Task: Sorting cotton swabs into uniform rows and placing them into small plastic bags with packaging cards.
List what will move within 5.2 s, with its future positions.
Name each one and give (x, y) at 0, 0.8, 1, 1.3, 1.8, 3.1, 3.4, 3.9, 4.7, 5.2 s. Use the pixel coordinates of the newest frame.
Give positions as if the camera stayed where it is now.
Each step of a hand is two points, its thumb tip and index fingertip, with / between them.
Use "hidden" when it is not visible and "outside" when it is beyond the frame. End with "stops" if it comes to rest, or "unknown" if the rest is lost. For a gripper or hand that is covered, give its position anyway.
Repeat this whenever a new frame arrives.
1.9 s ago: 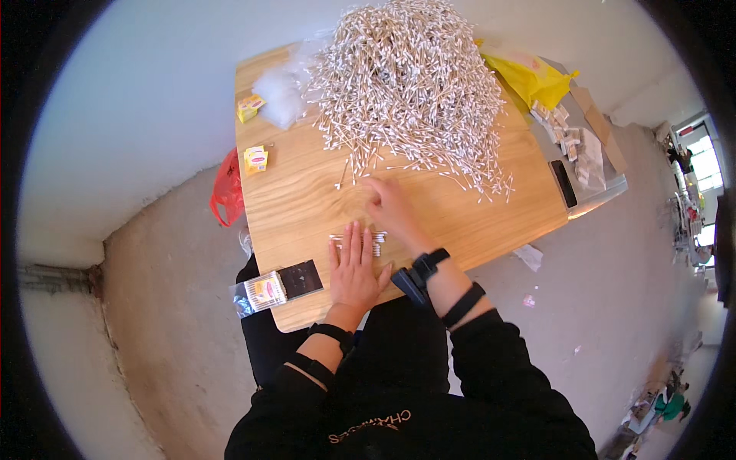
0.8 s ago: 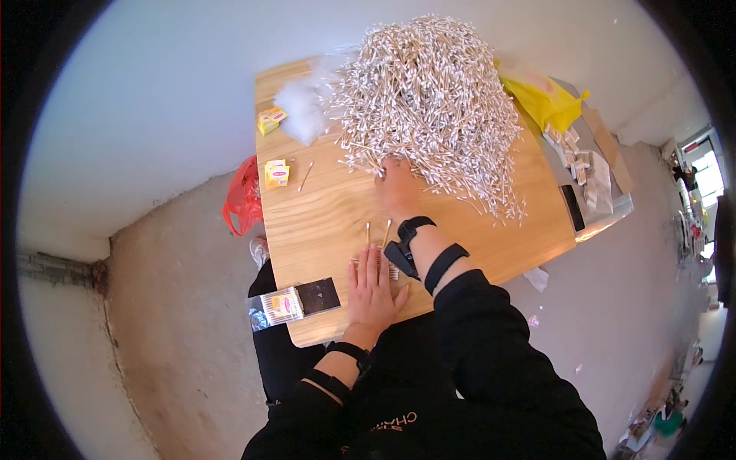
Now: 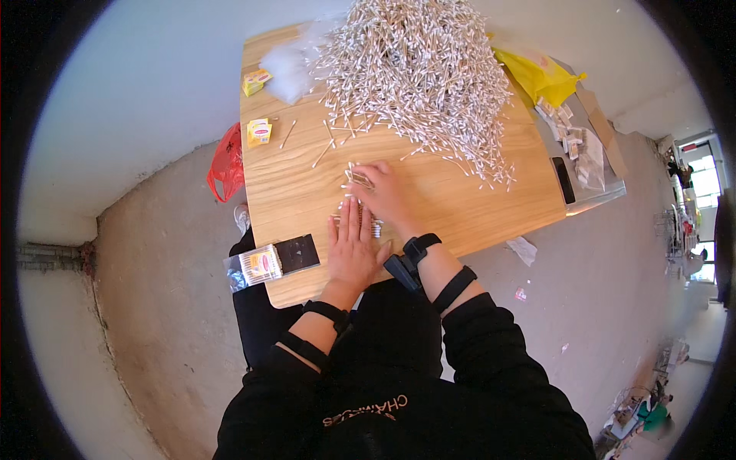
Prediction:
small bunch of cotton swabs: (361, 178) (380, 171) (367, 175) (371, 189) (379, 201) (378, 202) (371, 211) (361, 208) (349, 211) (355, 206)
right hand: (351, 188)/(355, 172) (381, 182)/(379, 167) (362, 190)/(356, 184) (372, 205)/(371, 199) (380, 229)/(396, 190) (397, 214)/(405, 205) (390, 185)/(393, 183) (380, 212)/(382, 198) (366, 209)/(366, 201) (395, 214)/(394, 208)

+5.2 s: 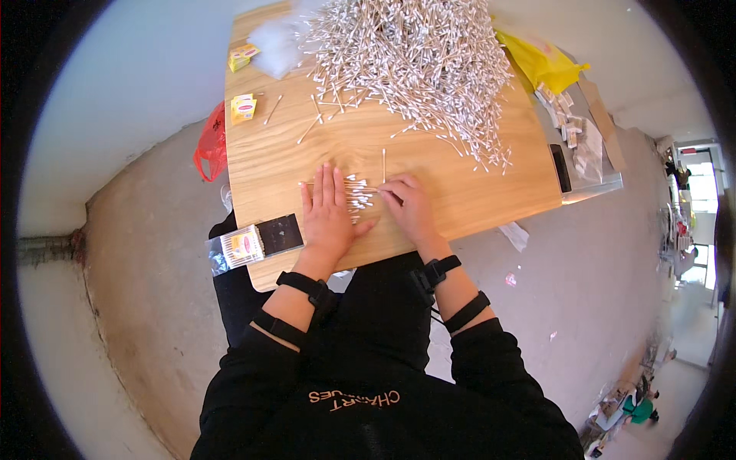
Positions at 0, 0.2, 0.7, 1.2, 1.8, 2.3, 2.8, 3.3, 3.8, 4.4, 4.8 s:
row of cotton swabs: (343, 201) (342, 206) (348, 208) (354, 210) (359, 205) (354, 184) (349, 203) (338, 192) (340, 204) stops
small bunch of cotton swabs: (344, 184) (346, 186) (349, 187) (353, 187) (357, 181) (356, 167) (350, 182) (337, 172) (334, 173) (328, 168) (328, 168)
right hand: (385, 194)/(384, 187) (406, 179)/(407, 174) (389, 183)/(388, 176) (371, 177)/(379, 165) (354, 154)/(353, 148) (394, 149)/(382, 145) (379, 170)/(372, 158) (404, 176)/(394, 164) (364, 178)/(364, 164) (356, 187)/(356, 181) (359, 183)/(359, 177)

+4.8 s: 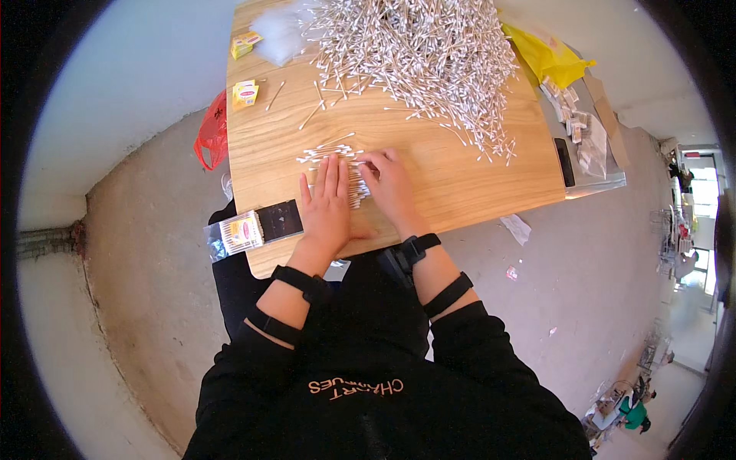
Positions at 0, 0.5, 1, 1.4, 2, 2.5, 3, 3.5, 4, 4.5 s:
right hand: (360, 170)/(361, 164) (361, 162)/(363, 156) (359, 156)/(362, 154) (369, 154)/(374, 144) (361, 163)/(365, 159) (375, 153)/(379, 142) (394, 167)/(386, 153) (376, 167)/(368, 152) (378, 169)/(368, 154) (383, 179)/(380, 168)

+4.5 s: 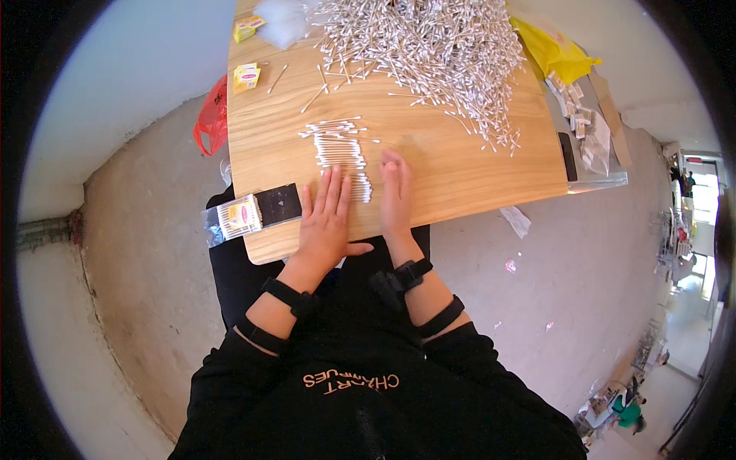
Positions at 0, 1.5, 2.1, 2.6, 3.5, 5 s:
right hand: (385, 165)/(382, 153) (358, 142)/(361, 140) (369, 121)/(372, 110) (361, 136)/(360, 122) (356, 130)/(358, 124) (353, 114)/(355, 99)

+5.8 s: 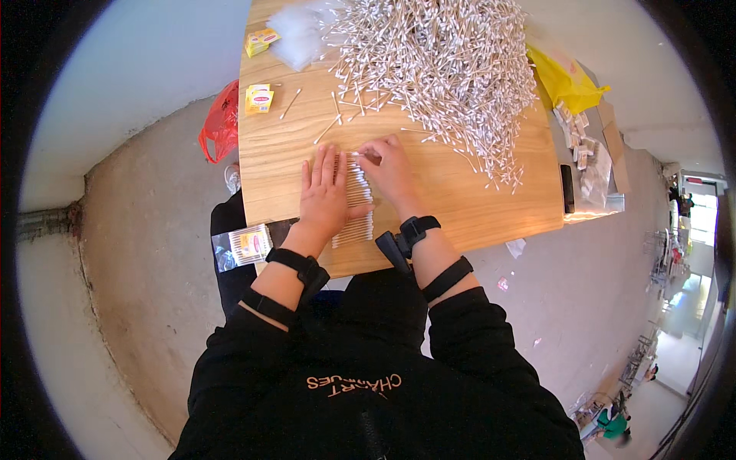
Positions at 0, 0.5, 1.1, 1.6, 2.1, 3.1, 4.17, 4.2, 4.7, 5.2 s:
row of cotton swabs: (352, 224) (349, 226) (352, 226) (352, 226) (354, 226) (351, 225) (348, 219) (347, 219) (349, 223) (310, 229)
left hand: (368, 209)/(339, 152) (362, 225)/(317, 160) (363, 220)/(320, 151) (358, 222)/(311, 162) (362, 220)/(318, 158) unknown
right hand: (358, 159)/(359, 151) (362, 151)/(354, 139) (372, 148)/(378, 136) (356, 145)/(358, 141) (379, 143)/(373, 131) (377, 174)/(368, 166) (371, 197)/(373, 191) (369, 196)/(371, 190) (371, 199)/(372, 187) (328, 212)/(328, 194)

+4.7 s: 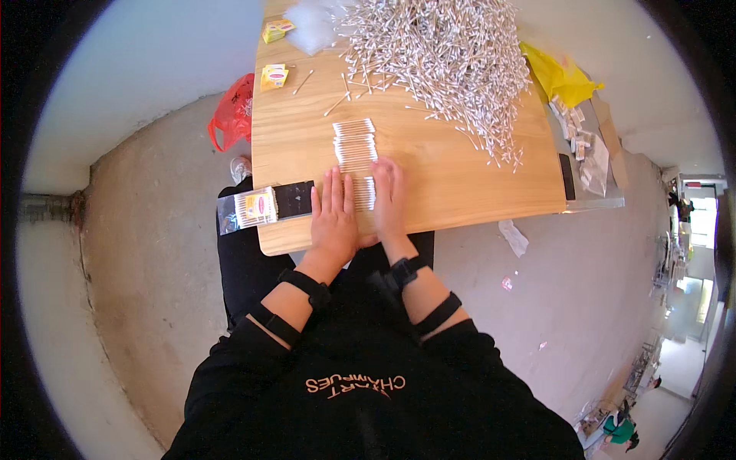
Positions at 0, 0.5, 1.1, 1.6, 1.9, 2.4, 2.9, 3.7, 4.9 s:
row of cotton swabs: (354, 194) (316, 199) (296, 199) (300, 198) (295, 199) (287, 201) (265, 207) stops
left hand: (376, 235)/(345, 174) (333, 227)/(311, 181) (328, 223)/(299, 179) (243, 201)/(214, 190) (233, 191)/(244, 197) (233, 194)/(243, 197) (233, 194)/(241, 198) (241, 193)/(250, 196) (244, 206)/(249, 204)
right hand: (377, 170)/(377, 160) (335, 179)/(335, 165) (318, 163)/(321, 137) (311, 167)/(307, 147) (306, 166)/(306, 152) (296, 171)/(294, 156) (279, 174)/(275, 157) (290, 176)/(287, 165) (287, 176)/(289, 160)

